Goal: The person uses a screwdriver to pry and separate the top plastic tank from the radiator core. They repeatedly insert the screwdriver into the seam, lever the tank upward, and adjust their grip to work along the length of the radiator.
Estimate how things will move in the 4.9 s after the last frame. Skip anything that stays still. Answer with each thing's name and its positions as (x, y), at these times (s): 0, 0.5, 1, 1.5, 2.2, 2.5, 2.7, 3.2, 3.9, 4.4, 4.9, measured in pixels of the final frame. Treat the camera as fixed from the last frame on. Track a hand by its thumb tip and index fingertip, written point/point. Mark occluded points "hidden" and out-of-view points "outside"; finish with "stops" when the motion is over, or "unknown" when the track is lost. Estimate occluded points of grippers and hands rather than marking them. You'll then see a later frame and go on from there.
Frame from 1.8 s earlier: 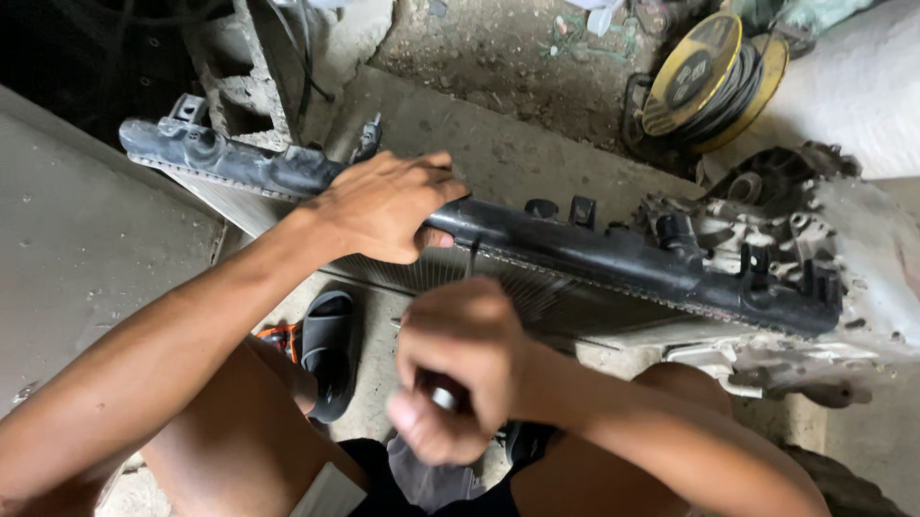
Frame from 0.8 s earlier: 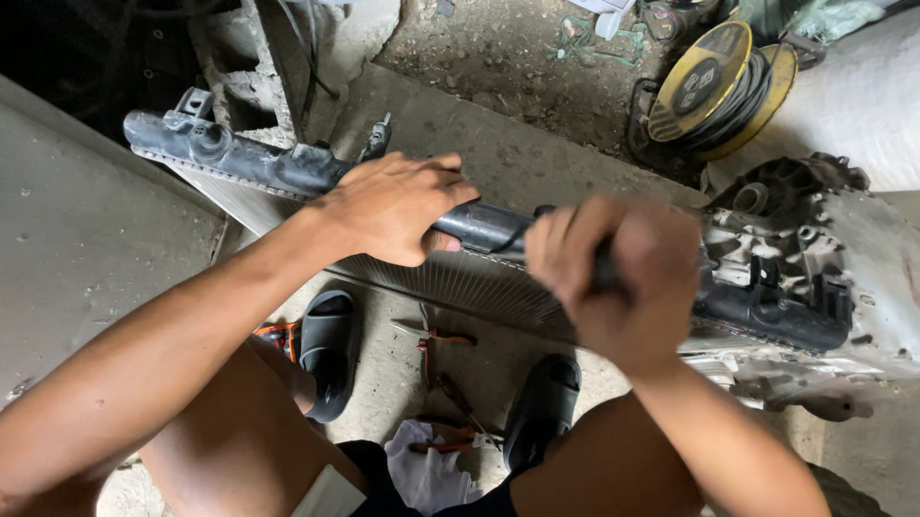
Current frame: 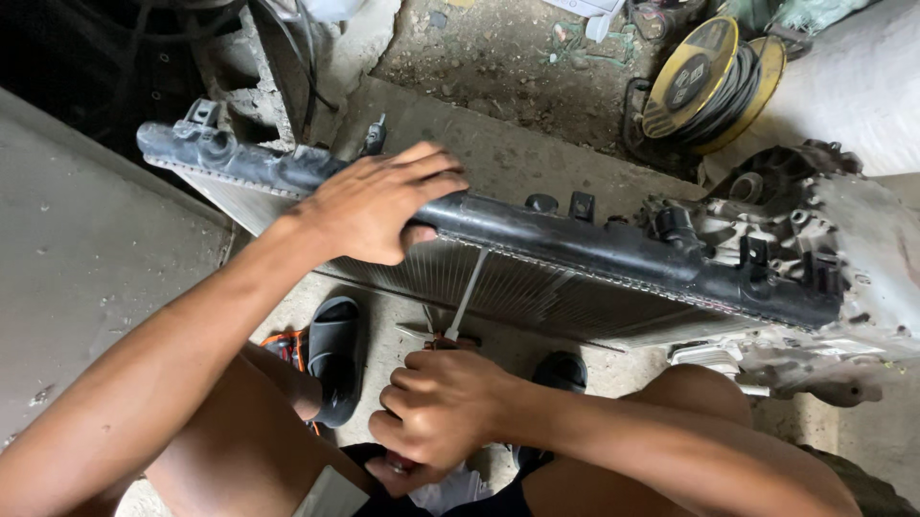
car radiator with black plastic tank: (482, 258) (475, 253) (476, 255) (481, 255) (465, 242) (467, 252) (457, 257) (441, 267) (463, 226) (462, 225) (452, 211)
long screwdriver with black and red handle: (436, 371) (472, 390) (470, 382) (475, 389) (644, 284) (742, 319) (728, 328) (699, 277) (717, 180) (729, 180) (668, 145)
left hand: (427, 241)/(457, 184) (305, 211)/(348, 119) (367, 232)/(413, 212) (379, 230)/(390, 207) (299, 214)/(281, 140) (306, 209)/(296, 154) (306, 217)/(291, 176) unknown
right hand: (378, 471)/(411, 427) (406, 475)/(431, 439) (406, 458)/(438, 432) (402, 473)/(436, 442) (548, 288)/(583, 242) (642, 300)/(669, 229) (644, 308)/(665, 255) (623, 267)/(627, 227) (655, 171)/(654, 112) (669, 163)/(661, 102) (635, 162)/(632, 101)

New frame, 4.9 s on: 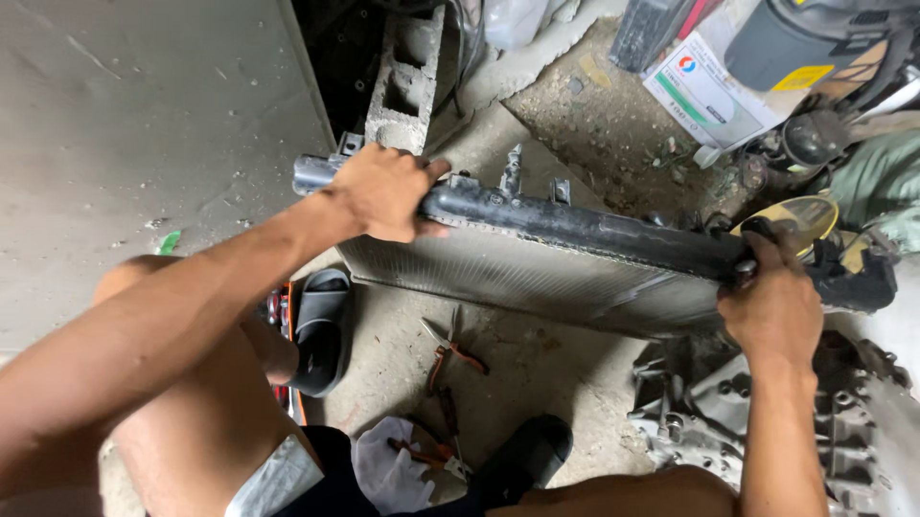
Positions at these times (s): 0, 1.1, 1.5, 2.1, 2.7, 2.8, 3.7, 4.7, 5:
car radiator with black plastic tank: (561, 251) (550, 242) (543, 256) (536, 242) (546, 236) (541, 235) (546, 247) (543, 237) (545, 249)
long screwdriver with black and red handle: (769, 287) (605, 206) (559, 239) (565, 249) (574, 262) (574, 255) (635, 193) (609, 224) (624, 178)
left hand: (442, 235)/(426, 179) (516, 212)/(498, 178) (515, 236)/(474, 182) (514, 225)/(467, 186) (523, 232)/(481, 178) (523, 232)/(480, 184) (524, 169)/(491, 173) (515, 162)/(467, 181) (509, 173)/(457, 200)
right hand: (732, 288)/(754, 238) (670, 193)/(612, 191) (602, 220)/(568, 214) (613, 238)/(547, 245) (631, 255)/(575, 261) (622, 251)/(576, 256) (739, 138)/(666, 168) (697, 216)/(630, 223) (746, 130)/(662, 162)

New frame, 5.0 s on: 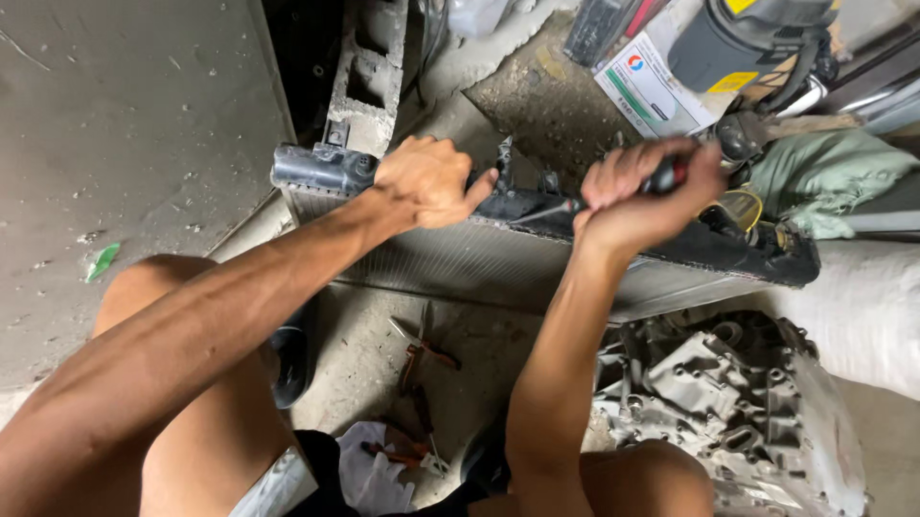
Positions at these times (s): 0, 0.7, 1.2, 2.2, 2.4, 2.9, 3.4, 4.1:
car radiator with black plastic tank: (525, 251) (520, 241) (521, 243) (527, 236) (518, 233) (523, 237) stops
long screwdriver with black and red handle: (611, 191) (578, 263) (572, 139) (619, 213) (618, 280) (448, 314) (380, 360) (574, 309)
left hand: (489, 176)/(434, 201) (502, 231)/(448, 171) (514, 221)/(473, 163) (508, 176)/(467, 153) (510, 173)/(471, 151) (506, 175)/(468, 146) (505, 170)/(474, 142) (509, 178)/(456, 175)
right hand: (727, 152)/(647, 177) (638, 275)/(584, 261) (649, 76)/(598, 104) (720, 217)/(610, 232) (709, 273)/(607, 286) (453, 279)/(437, 288) (384, 318)/(392, 327) (650, 308)/(588, 304)

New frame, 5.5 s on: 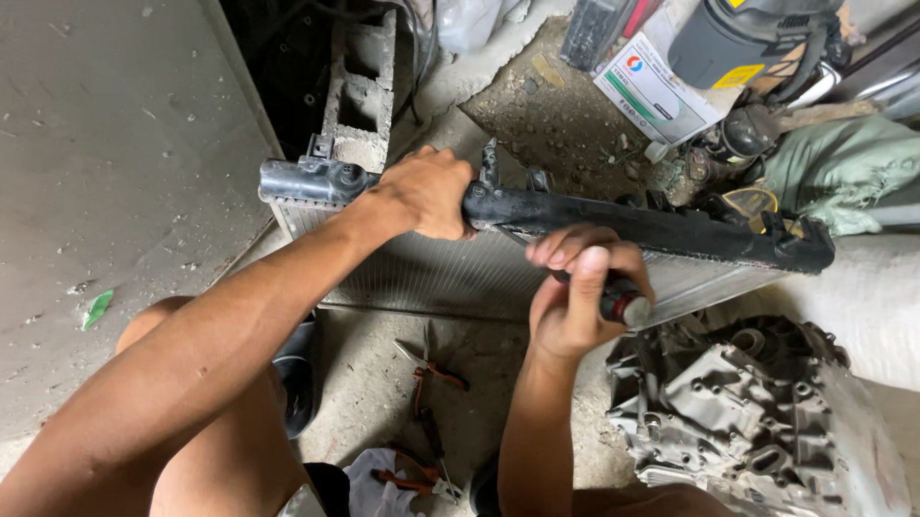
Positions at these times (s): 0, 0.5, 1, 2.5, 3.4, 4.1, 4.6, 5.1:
long screwdriver with black and red handle: (582, 280) (579, 282) (587, 274) (596, 258) (595, 259) (602, 178) (634, 240) (635, 238)
left hand: (471, 240)/(454, 190) (474, 242)/(460, 198) (472, 240)/(452, 201) (488, 249)/(452, 210) (510, 253)/(444, 220) (518, 243)/(460, 216) (520, 219)/(462, 203) (521, 214)/(462, 201)
right hand: (598, 259)/(578, 272) (582, 244)/(580, 271) (591, 241)/(609, 249) (602, 212)/(603, 248) (588, 212)/(601, 242) (603, 131)/(622, 155) (636, 191)/(640, 227) (646, 189)/(645, 224)

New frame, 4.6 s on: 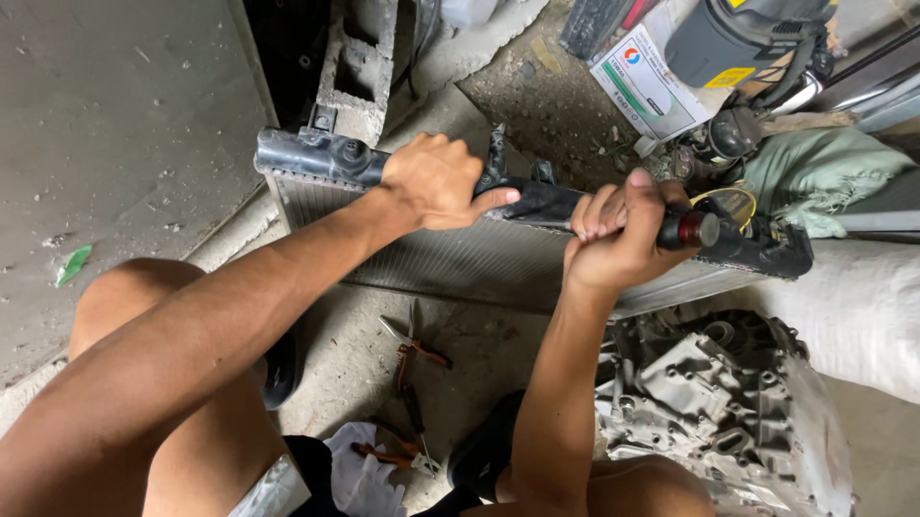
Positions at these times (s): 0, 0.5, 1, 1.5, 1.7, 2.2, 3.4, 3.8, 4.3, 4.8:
long screwdriver with black and red handle: (632, 225) (634, 224) (626, 203) (610, 242) (588, 255) (631, 212) (600, 322) (583, 330) (619, 303) (588, 242)
left hand: (518, 200)/(459, 181) (519, 195)/(459, 179) (517, 202)/(454, 191) (515, 201)/(455, 189) (521, 193)/(459, 183) (517, 211)/(450, 206) (517, 209)/(457, 199) (513, 203)/(446, 202) (514, 193)/(455, 186) (505, 166)/(461, 186)
right hand: (639, 178)/(640, 214) (649, 176)/(645, 211) (624, 153)/(623, 189) (609, 199)/(615, 230) (591, 210)/(601, 239) (635, 170)/(640, 200) (615, 292)/(609, 310) (608, 314)/(595, 333) (643, 279)/(623, 306) (608, 216)/(607, 231)

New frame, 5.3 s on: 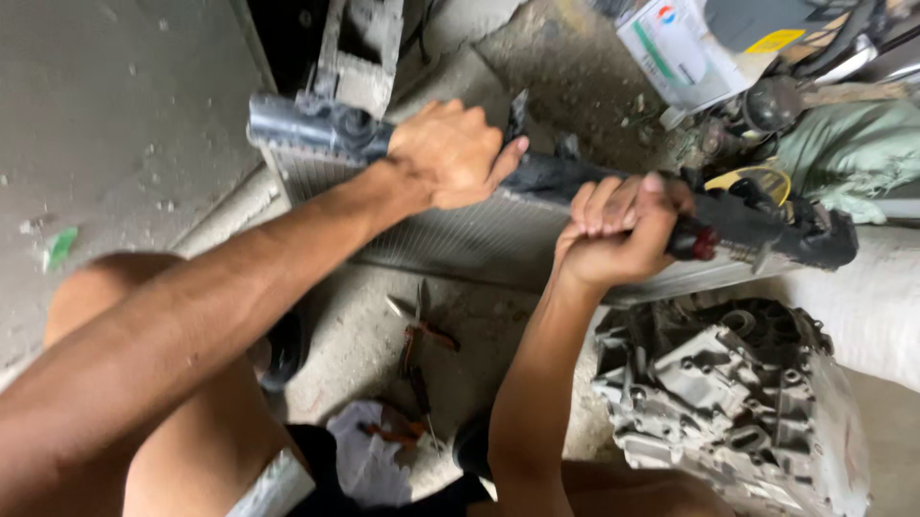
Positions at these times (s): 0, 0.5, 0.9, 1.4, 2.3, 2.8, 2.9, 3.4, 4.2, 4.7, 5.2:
car radiator with black plastic tank: (520, 223) (527, 226) (525, 222) (524, 228) (516, 216) (519, 205) (520, 207) (527, 224) (515, 225) (522, 233) (537, 241)
long screwdriver with black and red handle: (647, 233) (633, 262) (674, 306) (651, 198) (634, 103) (674, 196) (768, 228) (707, 348) (577, 345) (394, 325) (392, 336)
left hand: (520, 147)/(466, 170) (527, 152)/(468, 181) (529, 148)/(473, 174) (528, 153)/(476, 177) (513, 131)/(464, 165) (507, 117)/(465, 143) (508, 121)/(463, 142) (542, 137)/(491, 146) (512, 151)/(468, 153) (514, 157)/(467, 162) (511, 165)/(460, 170)
right hand: (661, 191)/(650, 210) (654, 237)/(642, 251) (698, 264)/(672, 284) (651, 155)/(643, 181) (630, 64)/(618, 81) (749, 166)/(671, 188) (905, 279)/(732, 251) (878, 399)/(710, 382) (705, 331)/(605, 352) (381, 337)/(385, 295) (379, 324)/(368, 305)

